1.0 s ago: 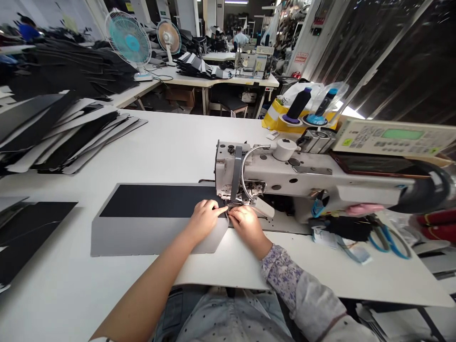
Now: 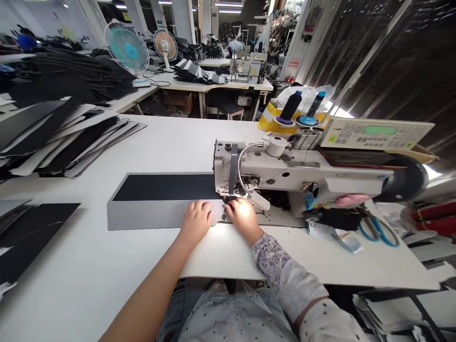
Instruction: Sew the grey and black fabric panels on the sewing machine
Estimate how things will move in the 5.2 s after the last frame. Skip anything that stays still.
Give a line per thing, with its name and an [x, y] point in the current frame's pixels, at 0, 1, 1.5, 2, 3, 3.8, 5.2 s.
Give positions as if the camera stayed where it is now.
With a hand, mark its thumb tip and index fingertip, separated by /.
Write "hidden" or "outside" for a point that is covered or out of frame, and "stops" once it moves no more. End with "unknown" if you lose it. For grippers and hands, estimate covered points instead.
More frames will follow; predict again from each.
grey panel with black band: [165, 199] [153, 242] [159, 221] [159, 218] [184, 257] [189, 241] [187, 223]
left hand: [210, 212]/[212, 206] [219, 220]/[229, 212] [212, 206]/[223, 206] [213, 199]/[221, 200] [217, 208]/[220, 204] [217, 211]/[222, 205] [218, 214]/[220, 205]
right hand: [227, 204]/[228, 206] [224, 222]/[220, 221] [256, 204]/[253, 197] [261, 203]/[256, 197] [264, 204]/[257, 198] [230, 207]/[224, 204] [288, 221]/[282, 216]

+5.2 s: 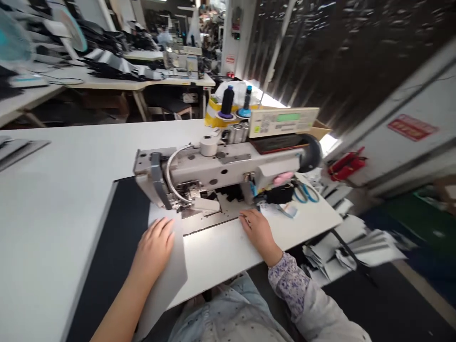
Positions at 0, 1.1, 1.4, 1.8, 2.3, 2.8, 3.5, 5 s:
grey panel with black band: [132, 261] [139, 260] [133, 262] [133, 259] [134, 242] [138, 237] [141, 236] [140, 231]
small black webbing loop: hidden hidden hidden hidden hidden hidden [208, 224] [175, 225]
left hand: [173, 234]/[175, 222] [166, 219]/[164, 225] [169, 220]/[166, 216] [172, 222]/[174, 218] [167, 214]/[170, 215] [189, 229]/[190, 224] [205, 224]/[211, 226] [166, 231]/[172, 224]
right hand: [243, 216]/[238, 213] [180, 229]/[179, 227] [179, 234]/[175, 227] unknown

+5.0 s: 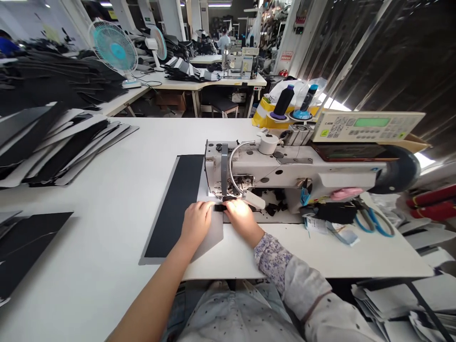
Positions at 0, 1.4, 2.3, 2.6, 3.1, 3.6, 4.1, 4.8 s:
grey panel with black band: [191, 204] [193, 186] [192, 180] [179, 196] [169, 216] [171, 214] [171, 213] [174, 189]
small black webbing loop: [219, 207] hidden hidden hidden [199, 187] stops
left hand: [209, 211]/[214, 206] [210, 208]/[213, 207] [209, 199]/[212, 198] [207, 209]/[214, 204] [215, 213]/[222, 210] [216, 239]/[221, 225] [215, 230]/[224, 224] [209, 202]/[216, 202]
right hand: [225, 210]/[222, 207] [221, 219]/[218, 215] [221, 210]/[220, 204] [222, 212]/[222, 210] [221, 222]/[225, 228] [225, 227]/[230, 232] [224, 230]/[225, 232] [221, 208]/[220, 206]

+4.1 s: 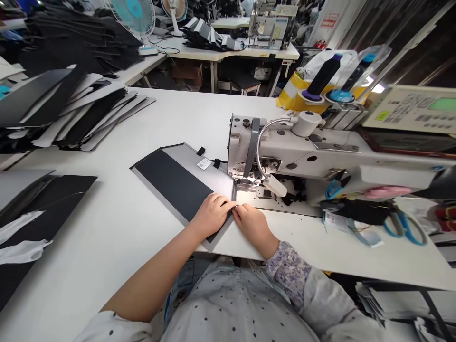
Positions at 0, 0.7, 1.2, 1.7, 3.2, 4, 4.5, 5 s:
grey panel with black band: [185, 187] [189, 166] [186, 167] [180, 170] [165, 188] hidden hidden [205, 212]
left hand: [227, 209]/[237, 205] [223, 182]/[229, 182] [223, 178]/[227, 177] [223, 179]/[225, 176] [221, 175]/[224, 175] unknown
right hand: [236, 210]/[236, 212] [234, 190]/[233, 187] [236, 188]/[236, 185] [235, 186]/[238, 186] [226, 211]/[231, 188] [409, 262]/[413, 254] [399, 293]/[397, 296] outside

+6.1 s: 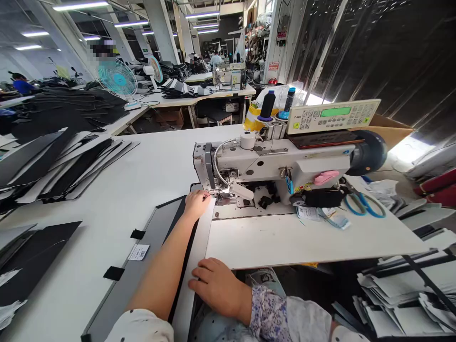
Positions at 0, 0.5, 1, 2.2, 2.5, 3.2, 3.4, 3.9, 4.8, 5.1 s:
grey panel with black band: [146, 271] [141, 276] [144, 273] [161, 265] [163, 256] [172, 231] [173, 221] [179, 205] [186, 182] [188, 178]
long grey fabric strip: [195, 261] [197, 264] [201, 258] [205, 276] [204, 275] [210, 251] [210, 240] [213, 205] [211, 199] [208, 196]
left hand: [208, 196]/[209, 196] [208, 199]/[209, 199] [209, 199]/[210, 198] [215, 211]/[217, 206] [212, 218]/[215, 207] [213, 218]/[216, 207] [212, 217]/[216, 208] [211, 216]/[216, 209] [210, 207]/[214, 205] [206, 210]/[215, 200]
right hand: [194, 289]/[192, 285] [201, 290]/[200, 286] [205, 284]/[205, 281] [217, 264]/[215, 266] [218, 252]/[217, 254] [221, 242]/[218, 246] [221, 255]/[218, 256] [221, 243]/[219, 246] [218, 211]/[215, 209] [223, 218]/[216, 215]

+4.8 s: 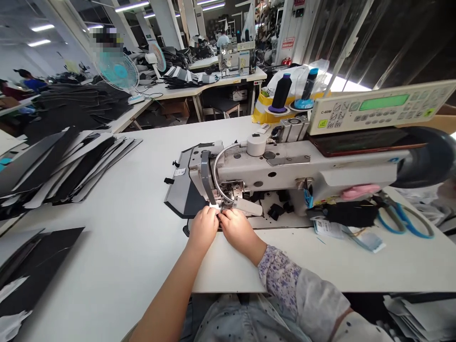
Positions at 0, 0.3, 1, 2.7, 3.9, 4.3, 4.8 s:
grey panel with black band: [191, 181] [193, 177] [205, 176] [52, 154] stops
plain grey panel with black backing: hidden hidden outside outside [180, 216] [179, 215] [187, 190]
long grey fabric strip: [214, 207] [211, 203] [207, 180] hidden hidden hidden hidden
left hand: [213, 216]/[218, 214] [208, 220]/[218, 208] [206, 219]/[212, 213] [22, 305]/[29, 306] [206, 263]/[206, 265] [205, 262]/[212, 260] [210, 229]/[215, 227]
right hand: [222, 222]/[218, 219] [227, 230]/[220, 226] [225, 236]/[219, 230] unknown

